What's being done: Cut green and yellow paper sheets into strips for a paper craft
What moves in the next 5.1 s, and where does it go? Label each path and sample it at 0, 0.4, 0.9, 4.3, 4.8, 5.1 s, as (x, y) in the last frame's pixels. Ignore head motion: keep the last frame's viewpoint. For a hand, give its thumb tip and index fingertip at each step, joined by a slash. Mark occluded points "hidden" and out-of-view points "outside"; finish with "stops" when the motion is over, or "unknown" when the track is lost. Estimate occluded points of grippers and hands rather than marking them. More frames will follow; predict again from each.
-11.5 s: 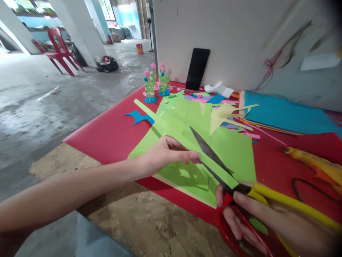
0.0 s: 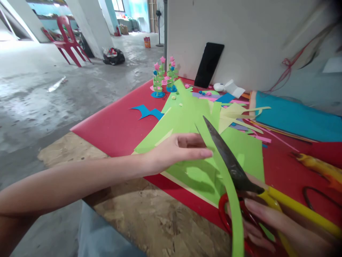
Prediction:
long green paper strip: (219, 161) (207, 162) (208, 159) (224, 172) (226, 174) (224, 178)
left hand: (213, 153)/(218, 148) (201, 134)/(200, 131) (203, 136)/(197, 138) (204, 144)/(203, 148) (206, 146)/(204, 151) (207, 150)/(206, 154)
right hand: (238, 199)/(224, 197) (239, 197)/(227, 202) (241, 197)/(228, 204) unknown

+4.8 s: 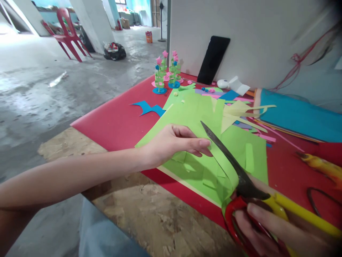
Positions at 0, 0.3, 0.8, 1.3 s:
long green paper strip: (231, 173) (229, 177) (229, 179) (227, 187)
left hand: (210, 144)/(208, 149) (211, 148)/(210, 152) (213, 151)/(213, 154) (217, 160)/(215, 162)

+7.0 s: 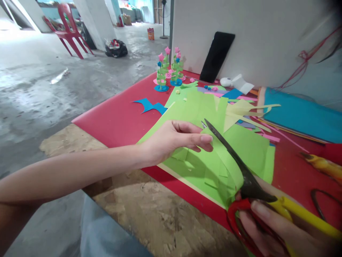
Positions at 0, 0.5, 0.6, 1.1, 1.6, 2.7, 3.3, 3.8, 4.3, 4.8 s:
red and yellow handled scissors: hidden hidden (273, 189) (264, 118) (241, 125) (269, 121) stops
long green paper strip: (235, 175) (229, 171) (230, 168) (242, 159) (237, 160) (203, 117) (242, 91) (222, 93) (232, 103) (333, 96)
second long green paper strip: hidden hidden hidden (258, 196) (256, 198) (172, 148) (212, 111) (203, 105) (194, 111) (194, 111)
left hand: (212, 138)/(208, 142) (209, 137)/(206, 140) (206, 133)/(202, 134) (198, 115)/(193, 116) (196, 114)/(189, 116) (204, 128)/(212, 134) (200, 114)/(204, 123) (186, 109)/(172, 125) (175, 102)/(164, 114) (192, 98)/(194, 97)

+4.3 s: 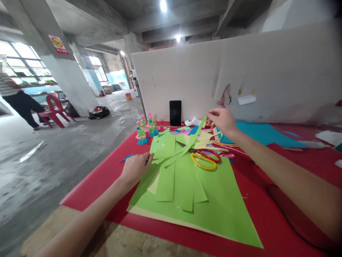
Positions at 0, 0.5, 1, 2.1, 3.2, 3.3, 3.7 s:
long green paper strip: (191, 143) (204, 150) (216, 143) (204, 152) (210, 163) stops
left hand: (155, 155)/(149, 165) (163, 152)/(166, 149) (230, 137)/(232, 129) (220, 137)/(223, 133) (224, 139)/(226, 134) stops
right hand: (205, 113)/(204, 116) (232, 138)/(229, 134) (231, 140)/(229, 137) (225, 138)/(224, 134) (228, 143)/(226, 138) stops

